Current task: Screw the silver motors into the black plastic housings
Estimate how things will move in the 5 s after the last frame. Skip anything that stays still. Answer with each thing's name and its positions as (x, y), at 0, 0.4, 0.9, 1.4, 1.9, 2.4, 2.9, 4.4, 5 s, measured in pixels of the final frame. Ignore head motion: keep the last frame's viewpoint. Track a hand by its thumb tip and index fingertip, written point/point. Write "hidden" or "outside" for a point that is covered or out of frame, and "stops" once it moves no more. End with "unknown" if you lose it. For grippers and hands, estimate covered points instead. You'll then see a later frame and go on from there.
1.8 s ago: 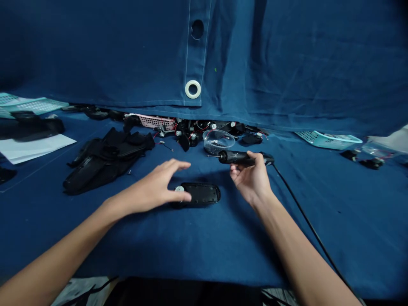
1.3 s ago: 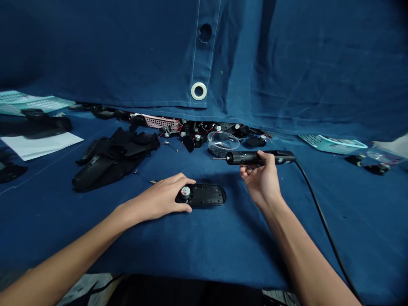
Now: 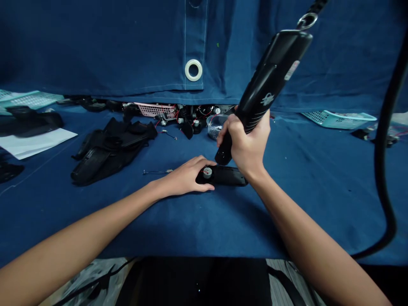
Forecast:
black corded electric screwdriver: (260, 95) (253, 99) (245, 101) (235, 104) (240, 102) stops
right hand: (230, 114)/(240, 111) (225, 117)/(235, 113) (219, 123)/(231, 118) (218, 120)/(229, 114) (215, 128)/(222, 116) (212, 128)/(221, 118) (214, 129)/(219, 117) (220, 128)/(220, 119) (217, 126)/(220, 119)

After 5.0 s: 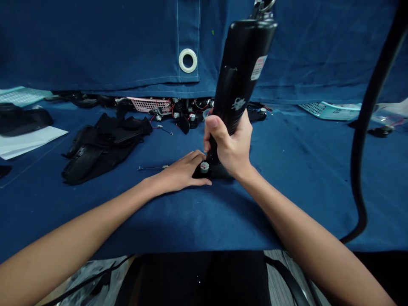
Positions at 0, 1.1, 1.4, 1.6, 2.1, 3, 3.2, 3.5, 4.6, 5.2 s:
black corded electric screwdriver: (233, 93) (238, 92) (236, 92) (235, 90) (237, 91) (239, 92) (240, 92) (240, 93) (239, 95) (240, 98)
right hand: (208, 118)/(213, 111) (213, 113)/(217, 112) (212, 109)/(217, 102) (209, 111)/(212, 109) (209, 108)/(210, 109) (213, 111)/(211, 106) (212, 110)/(211, 109) (209, 108)/(212, 113) (210, 111)/(211, 111) (207, 157)/(207, 159)

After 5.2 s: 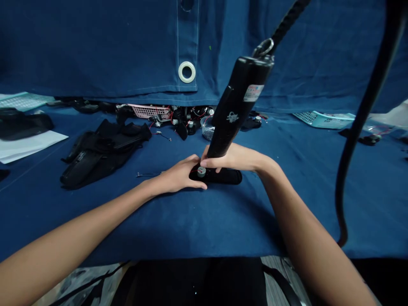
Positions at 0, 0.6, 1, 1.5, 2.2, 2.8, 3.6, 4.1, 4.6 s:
black corded electric screwdriver: (232, 111) (232, 111) (313, 73) (244, 148) stops
black plastic housing with silver motor: (216, 176) (220, 176) (220, 177) (210, 159) (194, 136) (192, 144) (202, 139) (227, 107) (260, 98)
left hand: (209, 187)/(209, 167) (210, 187)/(211, 167) (208, 189)/(215, 166) (196, 169)/(196, 141) (187, 147)/(178, 132) (182, 151)/(178, 135) (186, 148)/(191, 143) (180, 143)/(182, 135) (186, 153)/(190, 148)
right hand: (204, 164)/(204, 165) (208, 165)/(208, 165) (232, 123)/(225, 134) (228, 142)/(229, 155) (206, 139)/(203, 136) (200, 147)/(201, 149) (216, 137)/(210, 134) (241, 125)/(238, 120) (266, 106)/(267, 106)

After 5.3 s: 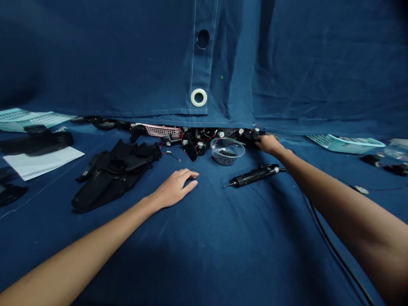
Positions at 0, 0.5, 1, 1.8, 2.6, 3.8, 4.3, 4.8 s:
black corded electric screwdriver: (254, 176) (254, 176) (254, 176) (254, 176) (272, 166) (296, 170) (299, 168) (299, 169)
black plastic housing with silver motor: (255, 137) (262, 141) stops
silver motor on round black base with red wires: (359, 190) (359, 190) (364, 197) (215, 219) (214, 216) stops
left hand: (197, 182)/(200, 177) (196, 184)/(200, 179) (185, 173)/(188, 168) (152, 158)/(139, 149) (155, 155)/(149, 144) (156, 159)/(147, 152) stops

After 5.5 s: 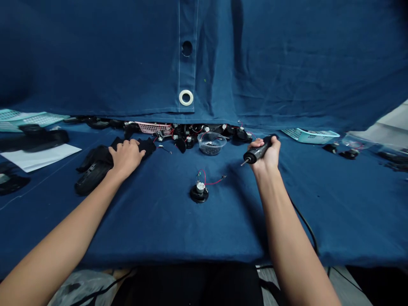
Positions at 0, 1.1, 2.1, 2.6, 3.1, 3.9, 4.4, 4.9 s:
black corded electric screwdriver: (260, 150) (251, 154) (229, 163) stops
silver motor on round black base with red wires: (200, 192) (200, 192) (190, 175) (205, 201) (216, 200) (206, 178) stops
black plastic housing: (143, 147) (143, 147) (145, 133) (157, 182) (183, 198) (185, 176) stops
left hand: (144, 150)/(138, 144) (174, 155)/(175, 156) (147, 137)/(152, 129) (153, 190)/(158, 178) (187, 211)/(193, 194) (187, 182)/(195, 172) (191, 186)/(198, 177) (190, 184)/(197, 174)
right hand: (276, 135)/(266, 140) (263, 141)/(253, 146) (197, 178)/(186, 165) (205, 199)/(213, 197) (228, 207)/(215, 176) (207, 180)/(204, 173) stops

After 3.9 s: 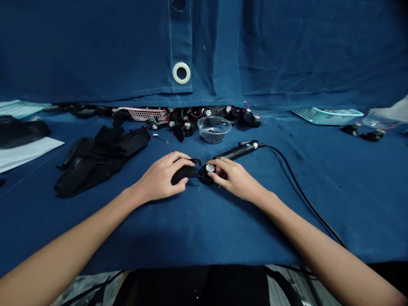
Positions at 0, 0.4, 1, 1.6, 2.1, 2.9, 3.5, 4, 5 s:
black plastic housing: (182, 172) (188, 175) (185, 173) (188, 175) (189, 176) (189, 177) (191, 176) (191, 178) (191, 180)
left hand: (185, 179)/(195, 166) (190, 183)/(198, 171) (189, 182)/(197, 168) (191, 184)/(197, 172) (190, 184)/(199, 173) (190, 185)/(199, 174) (184, 182)/(201, 179) stops
right hand: (210, 175)/(206, 166) (208, 175)/(206, 168) (208, 176)/(207, 169) (208, 176)/(208, 170) (208, 176)/(208, 170) (204, 188)/(200, 165) (206, 181)/(201, 164) (207, 177)/(204, 171) (201, 189)/(198, 168)

